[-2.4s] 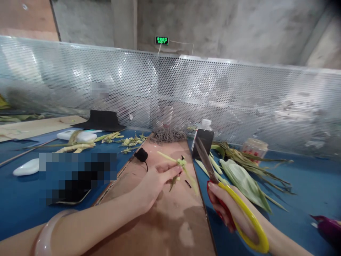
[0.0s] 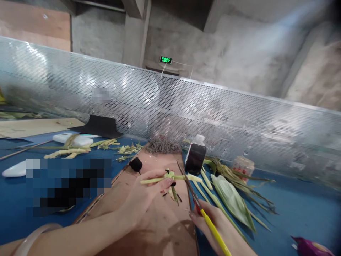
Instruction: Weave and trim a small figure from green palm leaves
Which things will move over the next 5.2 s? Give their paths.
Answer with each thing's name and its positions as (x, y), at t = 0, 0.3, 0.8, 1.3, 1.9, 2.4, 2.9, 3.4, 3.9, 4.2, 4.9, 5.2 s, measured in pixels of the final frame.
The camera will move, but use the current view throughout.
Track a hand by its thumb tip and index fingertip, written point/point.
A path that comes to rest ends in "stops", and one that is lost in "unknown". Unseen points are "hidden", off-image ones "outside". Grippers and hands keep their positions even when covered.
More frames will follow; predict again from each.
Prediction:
scissors with yellow and red handles: (199, 207) (199, 209) (198, 211) (199, 213) (199, 214) (199, 215) (198, 216) stops
right hand: (186, 213)/(197, 223) (187, 214)/(192, 225) (186, 220)/(189, 226) (189, 218)/(195, 231) (190, 217)/(195, 236) unknown

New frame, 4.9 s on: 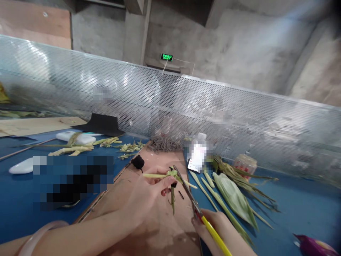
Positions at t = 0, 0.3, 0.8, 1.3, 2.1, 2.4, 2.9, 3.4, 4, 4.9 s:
small woven palm leaf figure: (173, 176) (175, 179) (175, 180) (171, 179) (167, 172) (169, 174) (169, 178) (168, 172) (167, 170) (168, 175)
left hand: (176, 177)/(175, 182) (178, 181)/(177, 184) (179, 182)/(176, 185) (178, 181)/(178, 172) (171, 172)/(169, 173) (173, 175)/(171, 177) (176, 181)/(175, 184) (173, 176)/(173, 173) (172, 172)/(171, 172) (175, 179)/(172, 181)
right hand: (186, 221)/(197, 238) (190, 222)/(191, 232) (188, 219)/(196, 238) (193, 212)/(196, 233) (193, 213)/(195, 233) (189, 216)/(195, 235) (187, 221)/(199, 236) stops

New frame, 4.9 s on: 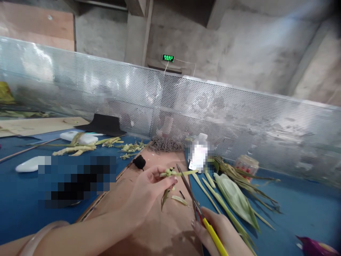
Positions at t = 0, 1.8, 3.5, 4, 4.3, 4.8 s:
left hand: (176, 178)/(173, 180) (180, 183)/(178, 182) (175, 179)/(168, 170) (175, 179)/(168, 171) (175, 181)/(168, 169) (176, 180)/(166, 169)
right hand: (190, 219)/(199, 234) (190, 223)/(187, 228) (186, 224)/(203, 245) (191, 226)/(195, 243) (189, 227)/(194, 241) (189, 225)/(199, 245)

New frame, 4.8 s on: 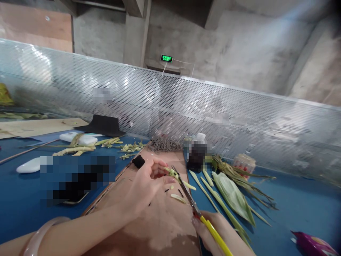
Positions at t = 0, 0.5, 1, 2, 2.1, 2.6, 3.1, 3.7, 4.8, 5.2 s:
left hand: (174, 179)/(165, 168) (175, 179)/(166, 170) (174, 175)/(172, 163) (174, 174)/(174, 167) (174, 173)/(174, 167) (176, 176)/(175, 169) (175, 175)/(174, 169) (174, 175)/(175, 168) (175, 176)/(172, 171) (176, 176)/(170, 170)
right hand: (187, 221)/(196, 240) (189, 220)/(195, 239) (192, 208)/(203, 232) (192, 214)/(194, 229) (193, 215)/(194, 226) (189, 210)/(201, 233) (187, 213)/(197, 233) (190, 215)/(196, 234) stops

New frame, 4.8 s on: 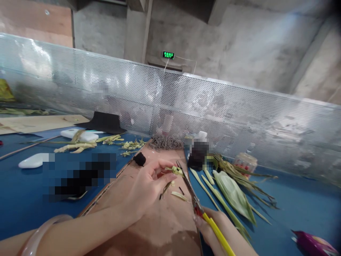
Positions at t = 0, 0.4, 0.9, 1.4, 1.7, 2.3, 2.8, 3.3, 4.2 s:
scissors with yellow and red handles: (200, 210) (200, 208) (204, 205) (205, 204) (205, 204) (204, 205) (203, 207) stops
left hand: (176, 174)/(174, 169) (177, 174)/(172, 168) (177, 173)/(171, 166) (182, 181)/(182, 169) (168, 161)/(178, 166) (176, 174)/(177, 170) (173, 171)/(171, 164) stops
right hand: (190, 215)/(194, 233) (189, 213)/(196, 232) (193, 202)/(205, 230) (194, 202)/(202, 228) (193, 201)/(204, 228) (192, 202)/(204, 228) (191, 208)/(202, 230) (191, 213)/(197, 230) (191, 216)/(197, 229)

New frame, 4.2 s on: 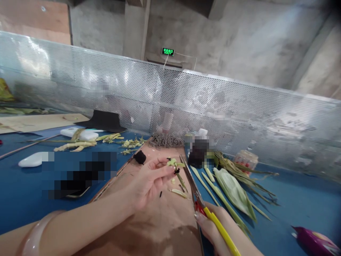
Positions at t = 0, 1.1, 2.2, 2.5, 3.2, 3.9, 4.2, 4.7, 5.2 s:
left hand: (173, 169)/(169, 162) (176, 173)/(171, 165) (178, 175)/(172, 168) (179, 175)/(172, 167) (178, 172)/(173, 165) stops
right hand: (192, 213)/(197, 226) (191, 206)/(198, 226) (193, 210)/(196, 226) (192, 209)/(198, 228) (191, 211)/(192, 225) (193, 209)/(189, 221) (191, 214)/(188, 219) (193, 211)/(188, 219) (193, 212)/(190, 224)

